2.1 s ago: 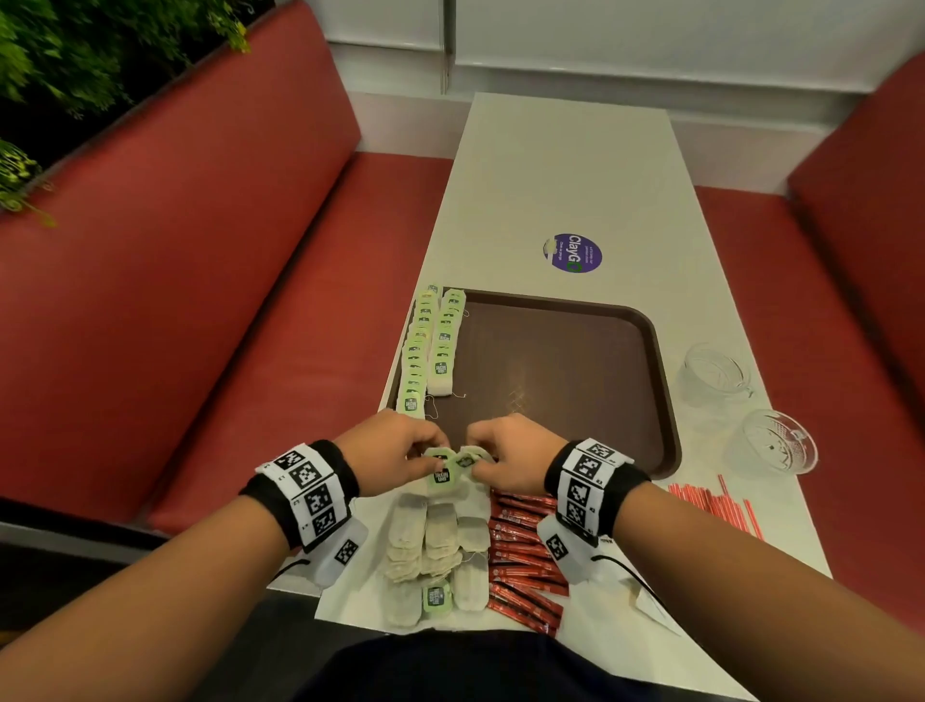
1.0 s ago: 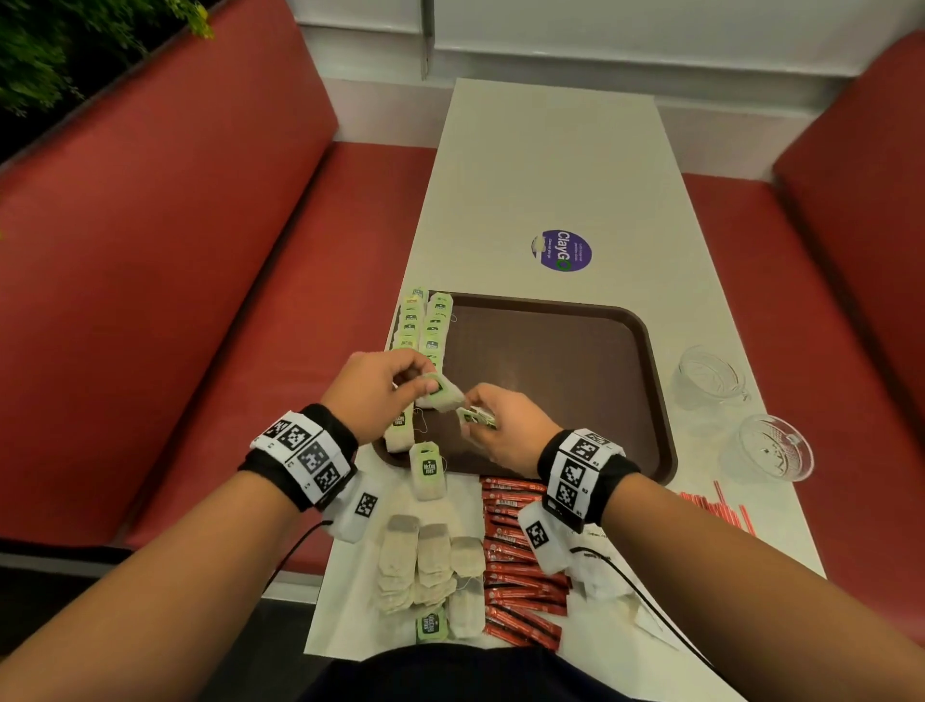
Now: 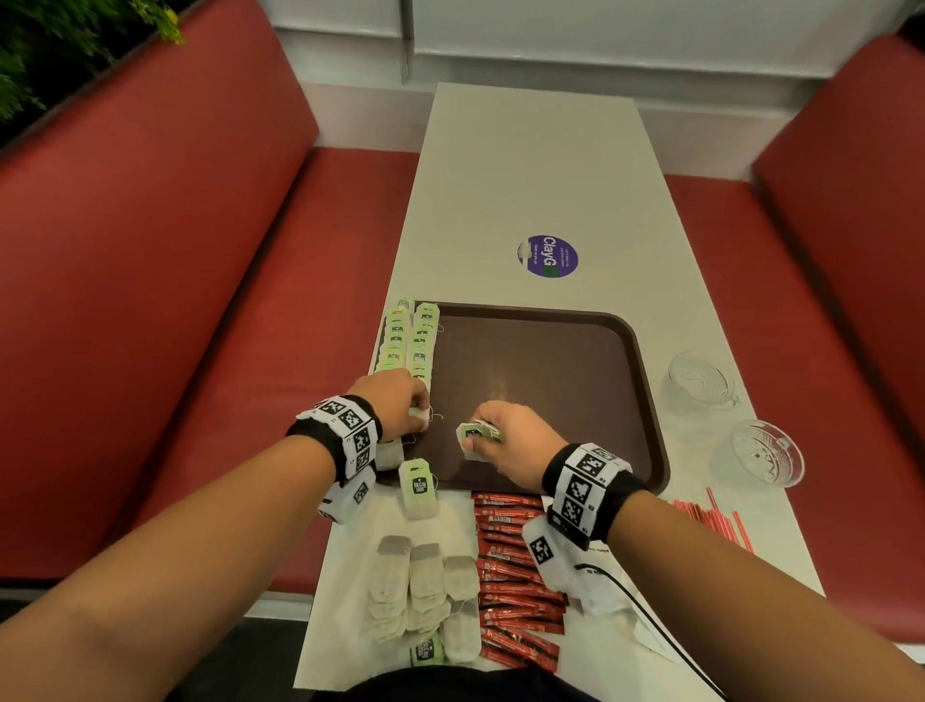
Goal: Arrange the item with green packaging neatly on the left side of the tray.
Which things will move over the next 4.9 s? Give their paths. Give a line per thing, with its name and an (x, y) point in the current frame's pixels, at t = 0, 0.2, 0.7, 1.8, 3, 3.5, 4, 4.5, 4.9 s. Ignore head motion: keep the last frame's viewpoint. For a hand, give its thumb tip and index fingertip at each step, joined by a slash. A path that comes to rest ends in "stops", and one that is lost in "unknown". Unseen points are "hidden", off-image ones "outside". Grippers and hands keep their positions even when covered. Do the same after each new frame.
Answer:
green-tagged tea bag: (418, 488) (418, 488) (434, 458) (410, 439) (413, 422) hidden hidden hidden hidden
green-tagged tea bag: hidden hidden hidden hidden hidden (441, 430) (415, 440) stops
left hand: (428, 422)/(426, 409) (435, 454)/(425, 442) (436, 452)/(428, 447) (409, 424)/(408, 421) (402, 453)/(381, 438) (441, 418)/(439, 418) (414, 425)/(414, 421) (421, 455)/(418, 429) (440, 422)/(423, 414)
right hand: (466, 437)/(471, 438) (465, 430)/(476, 433) (459, 440)/(443, 434) (469, 426)/(471, 416) (455, 438)/(461, 437) (443, 444)/(454, 443) (478, 434)/(469, 423) (479, 429)/(476, 425) (470, 419)/(475, 426)

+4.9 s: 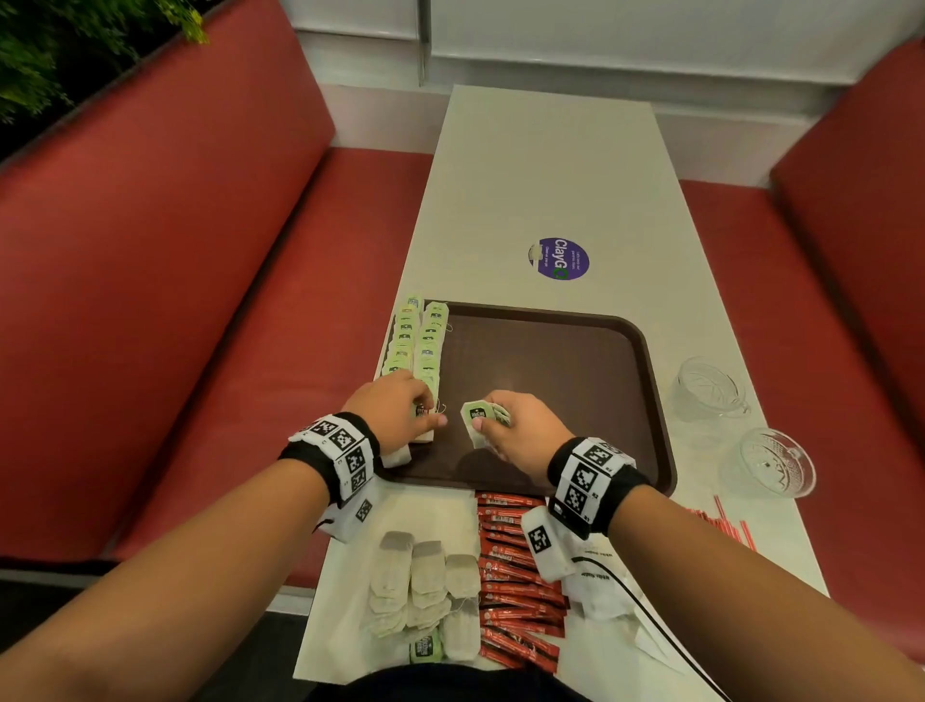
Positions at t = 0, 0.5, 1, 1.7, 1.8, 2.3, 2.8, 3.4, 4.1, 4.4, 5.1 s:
green-tagged tea bag: hidden (461, 411) (419, 447) (423, 435) (418, 440) (418, 440) (418, 440) hidden hidden hidden hidden
green-tagged tea bag: hidden hidden hidden hidden hidden (471, 403) (450, 405) (420, 444) (425, 456) (418, 448) (418, 448)
left hand: (446, 419)/(429, 412) (456, 395)/(455, 400) (422, 424)/(419, 427) (434, 445)/(427, 422) (452, 425)/(444, 412) (458, 382)/(461, 388) (448, 381)/(448, 389) (421, 416)/(421, 422) (437, 440)/(417, 436) (396, 445)/(392, 444) (456, 361)/(447, 358)
right hand: (476, 418)/(481, 425) (459, 421)/(468, 428) (488, 422)/(482, 419) (487, 433)/(479, 417) (478, 436)/(478, 414) (464, 430)/(463, 416) (451, 414)/(454, 417) (490, 427)/(491, 417) (492, 425)/(496, 415) (485, 422)/(486, 429) (482, 452)/(492, 432)

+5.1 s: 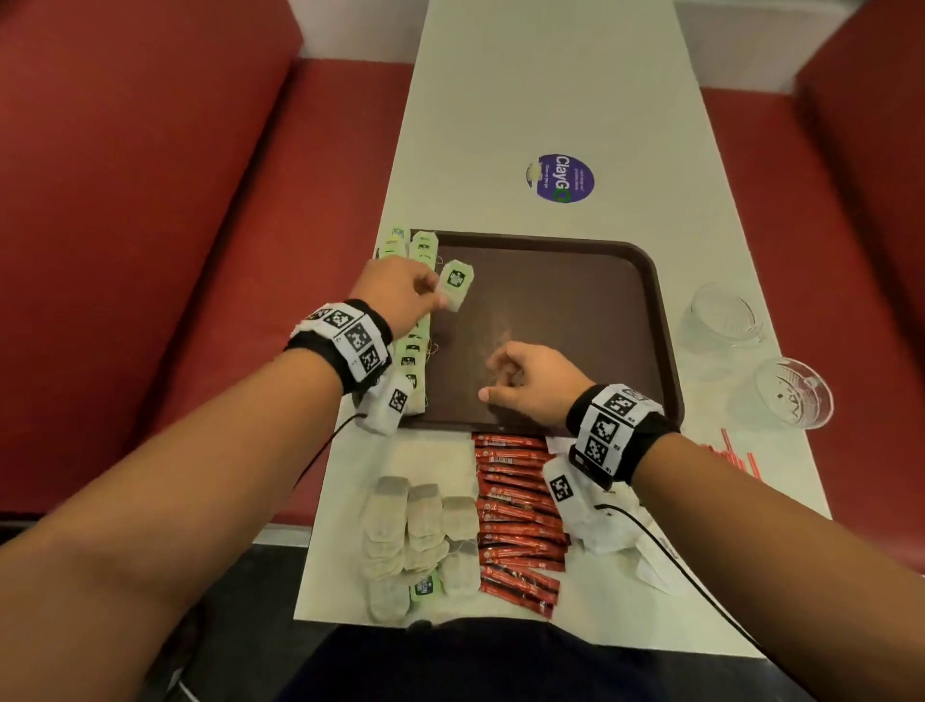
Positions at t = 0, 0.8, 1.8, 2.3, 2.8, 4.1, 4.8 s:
green-tagged tea bag: (455, 284) (451, 250) (443, 256) stops
bunch of green-tagged tea bags: (405, 524) (405, 524) (402, 531) (417, 482) (433, 447) (435, 407) (460, 393)
green-tagged tea bag: hidden hidden hidden hidden hidden (422, 412) (425, 316)
left hand: (446, 295)/(436, 291) (447, 261)/(447, 259) (375, 595)/(385, 529) (401, 532)/(409, 479) (405, 460)/(418, 442) (416, 407)/(410, 404) (414, 304)/(417, 304)
right hand: (477, 392)/(488, 370) (499, 430)/(499, 426) (437, 574)/(428, 521) (451, 475)/(429, 466) (446, 460)/(451, 449) (438, 399)/(430, 405) (449, 392)/(472, 395)

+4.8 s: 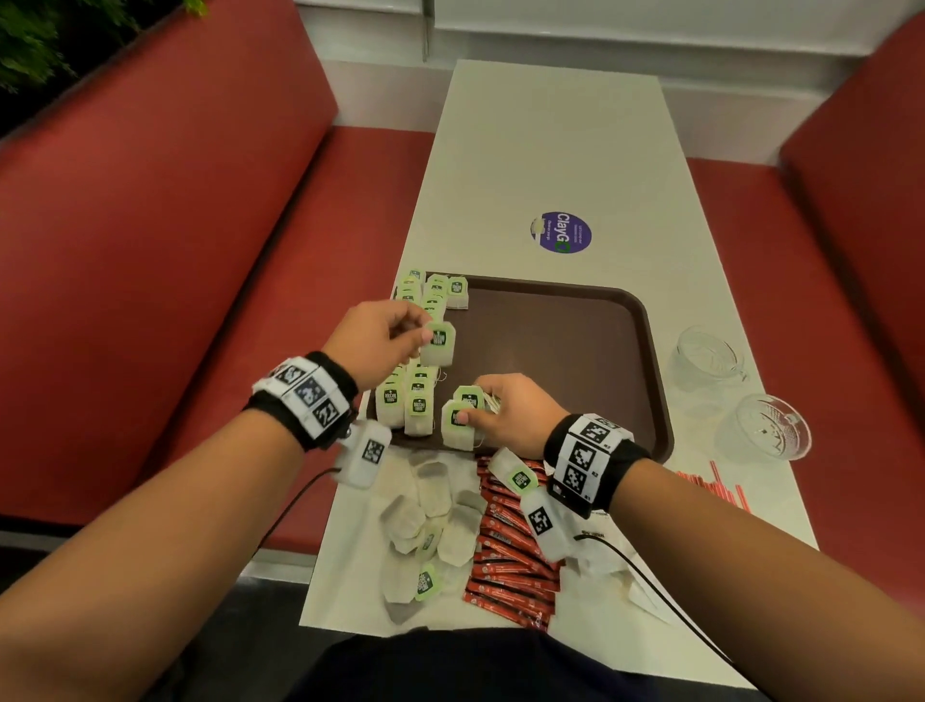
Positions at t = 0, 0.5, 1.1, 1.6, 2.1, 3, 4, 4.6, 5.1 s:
bunch of green-tagged tea bags: (465, 415) (497, 386) (507, 372) (518, 345) (527, 333) (524, 342) (517, 344) (515, 335) (533, 337)
green-tagged tea bag: (438, 343) (457, 302) (461, 301) hidden hidden hidden hidden hidden hidden
green-tagged tea bag: hidden hidden hidden (498, 355) (473, 308) (456, 306) hidden hidden hidden
green-tagged tea bag: hidden hidden hidden hidden hidden hidden hidden (498, 329) (458, 304)
left hand: (428, 332)/(431, 332) (450, 289)/(452, 296) (471, 301)/(454, 296) (510, 342)/(505, 338) (469, 309)/(469, 297) (460, 299)/(454, 290) (515, 280)/(498, 289) (495, 321)/(491, 321) (455, 293)/(453, 290)
right hand: (456, 411)/(476, 416) (492, 377)/(499, 381) (501, 362)/(511, 364) (500, 339)/(511, 345) (509, 332)/(513, 320) (516, 342)/(513, 336) (499, 339)/(509, 341) (487, 341)/(497, 339) (511, 335)/(520, 327)

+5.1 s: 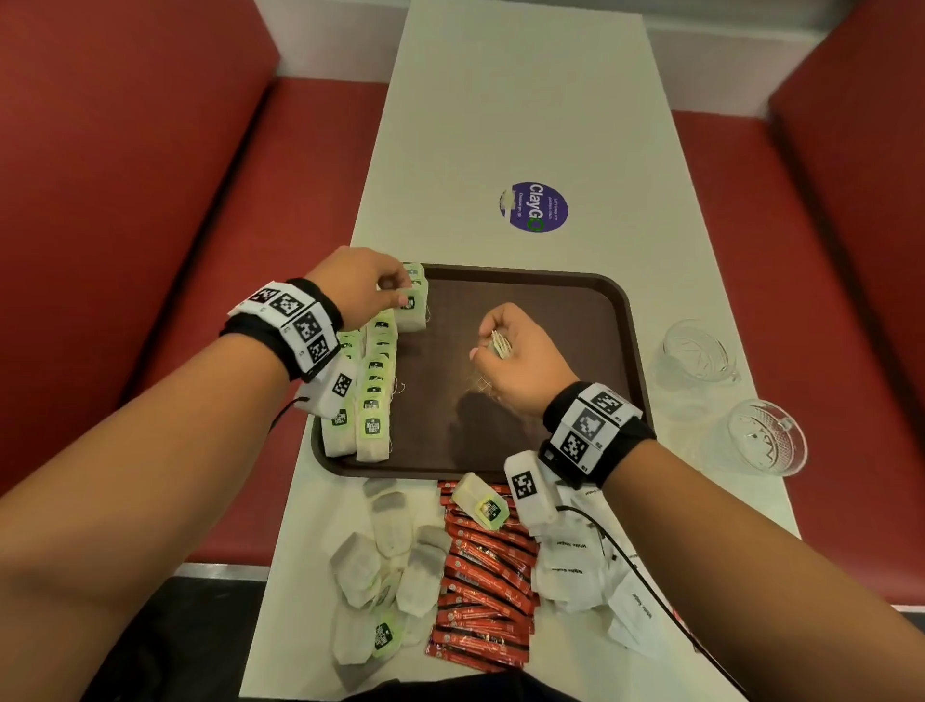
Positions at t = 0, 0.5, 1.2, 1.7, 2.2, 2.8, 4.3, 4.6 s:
bunch of green-tagged tea bags: (500, 344) (505, 349) (491, 347) (473, 343) (494, 343) (489, 342) (467, 334) (479, 327)
green-tagged tea bag: hidden hidden hidden (451, 337) (412, 314) (414, 324) hidden hidden
green-tagged tea bag: hidden hidden hidden hidden hidden hidden (439, 330) (425, 316)
left hand: (408, 295)/(405, 290) (417, 292)/(405, 281) (460, 346)/(478, 324) (435, 327)/(437, 329) (408, 308)/(409, 307) (427, 298)/(402, 282) (433, 326)/(437, 322) (420, 301)/(423, 301)
right hand: (473, 347)/(483, 336) (489, 366)/(490, 349) (459, 367)/(477, 332) (441, 345)/(451, 353) (472, 360)/(473, 333) (473, 352)/(472, 329) (436, 344)/(438, 344) (452, 332)/(449, 329)

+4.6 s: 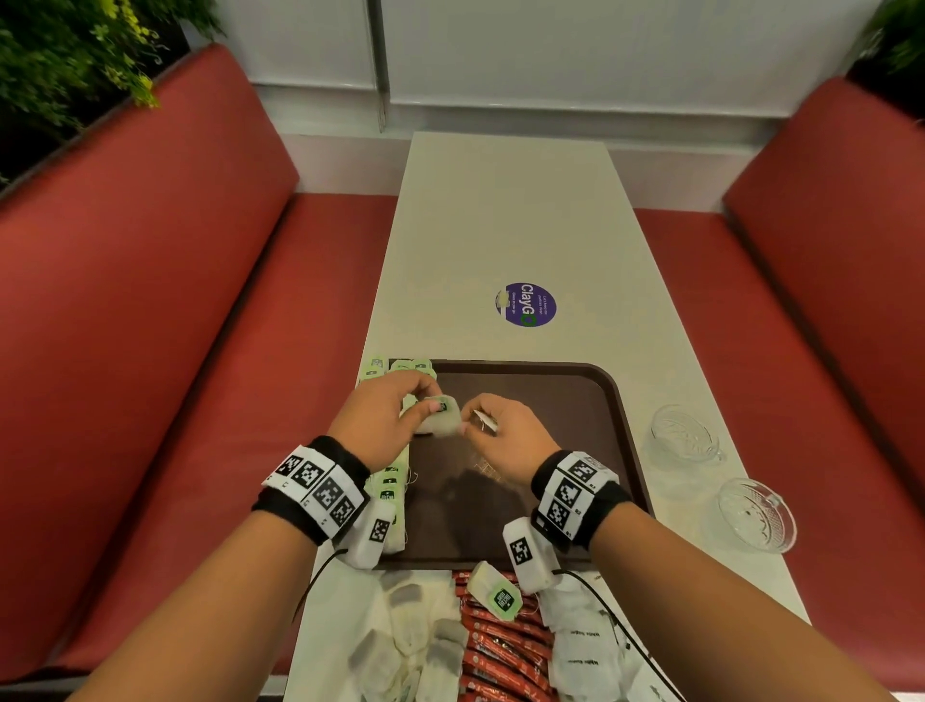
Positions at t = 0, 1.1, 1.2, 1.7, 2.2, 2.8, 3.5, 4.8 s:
bunch of green-tagged tea bags: (486, 421) (486, 428) (486, 427) (485, 424) (502, 420) (510, 423) (486, 426) hidden
green-tagged tea bag: (439, 415) (424, 432) (423, 434) hidden hidden hidden hidden hidden
green-tagged tea bag: hidden hidden hidden (471, 419) (427, 421) (423, 439) (423, 448) hidden
left hand: (434, 402)/(436, 401) (437, 410)/(421, 398) (442, 404)/(424, 396) (467, 409)/(465, 415) (421, 407)/(424, 409) (423, 411)/(414, 408) (474, 386)/(460, 398) (431, 423)/(415, 413)
right hand: (462, 427)/(460, 425) (478, 432)/(475, 428) (478, 430)/(476, 428) (459, 431)/(471, 437) (488, 427)/(486, 411) (505, 435)/(505, 412) (477, 433)/(483, 412) (487, 577)/(492, 557)

